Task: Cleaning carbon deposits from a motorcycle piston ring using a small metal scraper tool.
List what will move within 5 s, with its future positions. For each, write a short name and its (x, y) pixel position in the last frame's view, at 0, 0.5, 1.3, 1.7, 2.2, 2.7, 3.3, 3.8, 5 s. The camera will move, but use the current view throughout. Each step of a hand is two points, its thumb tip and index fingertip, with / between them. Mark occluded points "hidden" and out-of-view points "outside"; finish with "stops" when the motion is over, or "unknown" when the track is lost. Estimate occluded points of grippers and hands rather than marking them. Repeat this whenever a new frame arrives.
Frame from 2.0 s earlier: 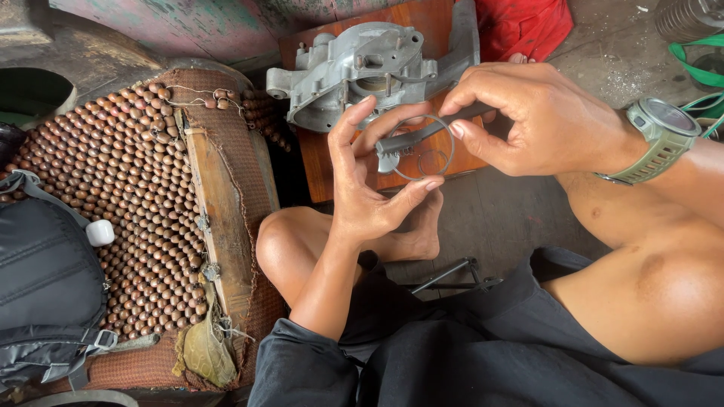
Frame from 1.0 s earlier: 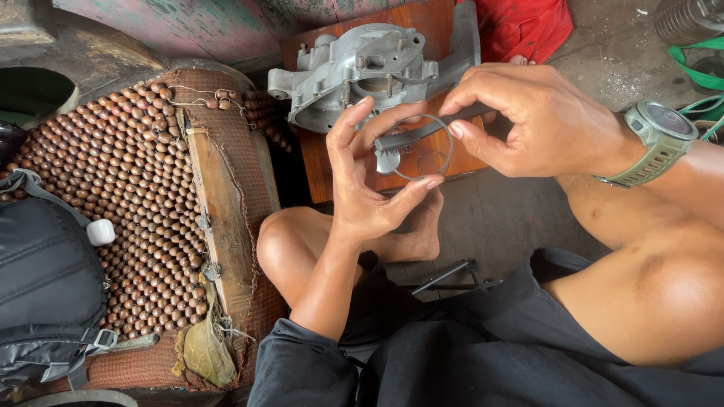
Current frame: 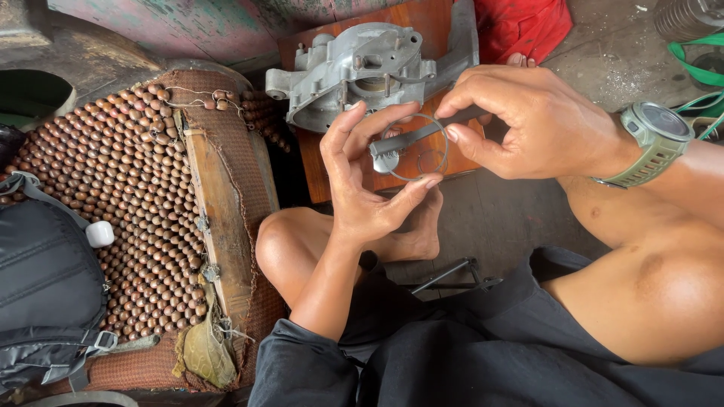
thin metal piston ring: (414, 147) (406, 144) (407, 143) (404, 142) (406, 144) (401, 141) (401, 140) (401, 136) (409, 143)
small dark gray scraper brush: (427, 130) (431, 150) (425, 139) (425, 148) (423, 123) (424, 146) (419, 120) (419, 111) (406, 142)
left hand: (437, 179)/(365, 111) (428, 175)/(354, 110) (434, 171)/(359, 114) (429, 169)/(354, 112) (436, 167)/(362, 112) (426, 164)/(351, 111) (430, 163)/(352, 108) (427, 161)/(348, 99) (439, 161)/(359, 107)
right hand: (452, 128)/(445, 116) (455, 140)/(452, 132) (448, 134)/(445, 124) (450, 140)/(451, 132) (448, 126)/(444, 110) (449, 141)/(445, 129) (447, 122)/(439, 109) (448, 109)/(424, 100) (432, 133)/(432, 133)

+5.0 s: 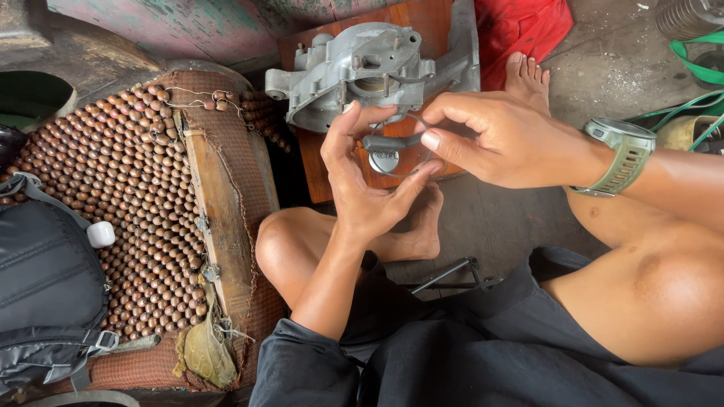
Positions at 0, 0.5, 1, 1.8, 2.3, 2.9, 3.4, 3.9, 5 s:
thin metal piston ring: (407, 144) (412, 142) (411, 140) (413, 141) (421, 145) stops
small dark gray scraper brush: (405, 142) (415, 138) (414, 130) (415, 136) (415, 144) (413, 141) (414, 138) (415, 148) (412, 148)
left hand: (438, 162)/(356, 108) (433, 173)/(364, 107) (430, 170)/(360, 102) (436, 170)/(366, 109) (440, 171)/(375, 114) (441, 165)/(382, 121) (441, 158)/(389, 126) (443, 160)/(395, 129) (451, 163)/(397, 129)
right hand: (431, 133)/(430, 133) (440, 122)/(439, 133) (439, 117)/(437, 126) (438, 130)/(461, 139) (436, 139)/(472, 146) (436, 138)/(451, 147) (432, 133)/(447, 142) (439, 144)/(437, 139) (433, 144)/(431, 138)

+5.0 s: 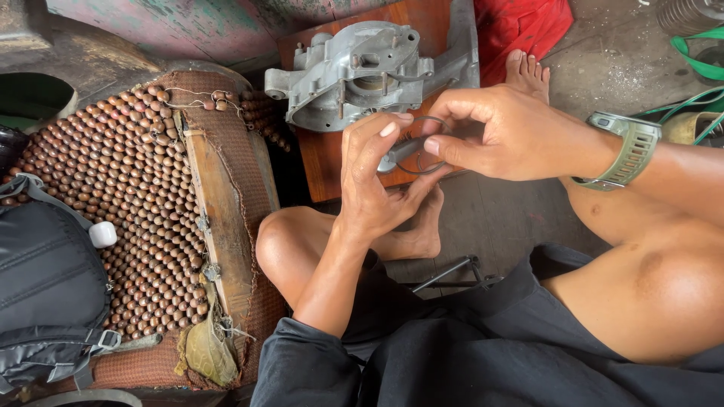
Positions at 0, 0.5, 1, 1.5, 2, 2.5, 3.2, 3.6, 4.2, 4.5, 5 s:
left hand: (449, 163)/(394, 128) (447, 158)/(394, 130) (439, 151)/(392, 126) (446, 161)/(391, 119) (445, 171)/(395, 109) (438, 162)/(380, 107) (449, 166)/(398, 112) (447, 170)/(396, 111) (455, 189)/(424, 121) (454, 183)/(419, 119) (453, 181)/(416, 122)
right hand: (432, 144)/(430, 137) (429, 147)/(433, 142) (429, 134)/(416, 120) (435, 136)/(411, 121) (434, 141)/(412, 132) (433, 140)/(417, 121) (436, 145)/(454, 143) (439, 145)/(421, 135) (441, 152)/(453, 155) (438, 149)/(440, 146) (435, 151)/(432, 139)

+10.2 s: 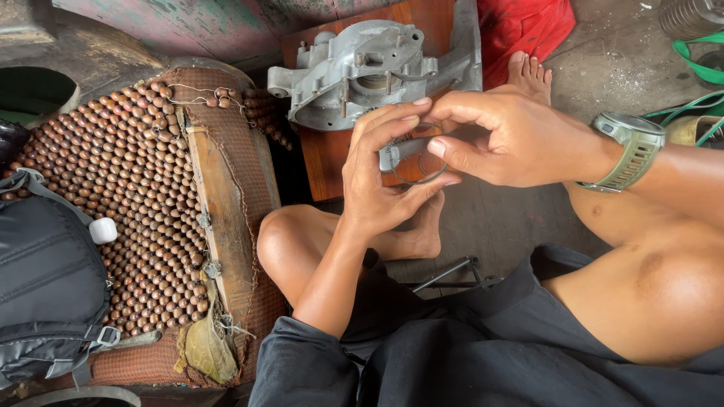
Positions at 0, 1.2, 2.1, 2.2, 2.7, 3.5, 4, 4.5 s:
thin metal piston ring: (420, 151) (418, 153) (420, 153) (419, 153) (416, 152) (405, 150) stops
left hand: (458, 177)/(415, 123) (451, 171)/(416, 122) (457, 173)/(416, 126) (454, 172)/(416, 126) (446, 175)/(410, 122) (446, 180)/(393, 114) (447, 186)/(395, 118) (448, 183)/(391, 121)
right hand: (435, 145)/(430, 130) (432, 160)/(420, 146) (436, 149)/(448, 143) (431, 159)/(418, 148) (429, 164)/(438, 157) (439, 144)/(429, 144) (439, 149)/(423, 144) (436, 153)/(424, 145)

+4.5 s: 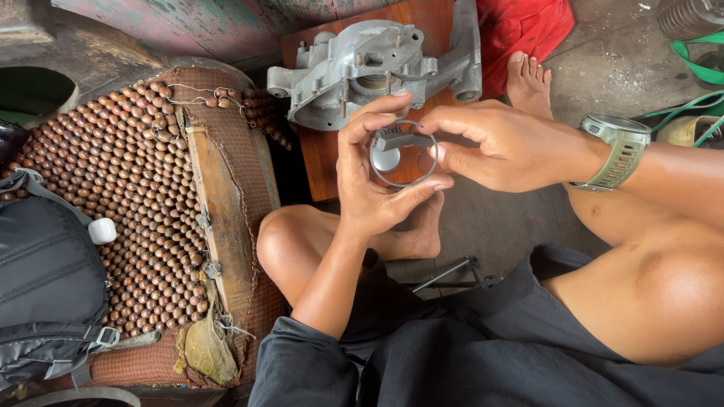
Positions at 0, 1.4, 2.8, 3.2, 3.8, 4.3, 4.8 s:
thin metal piston ring: (404, 153) (392, 152) (394, 139) (429, 141) (486, 119) (433, 132) (406, 138)
small dark gray scraper brush: (412, 139) (406, 133) (406, 121) (449, 116) (506, 118) (448, 120) (419, 124)
left hand: (447, 183)/(390, 121) (437, 172)/(374, 121) (417, 157)/(381, 98) (449, 167)/(428, 100) (506, 149)/(475, 73) (465, 155)/(422, 92) (443, 157)/(389, 103)
right hand: (435, 153)/(423, 146) (432, 156)/(440, 152) (433, 148)/(436, 142) (465, 150)/(460, 138) (509, 156)/(516, 135) (458, 148)/(457, 137) (436, 152)/(445, 135)

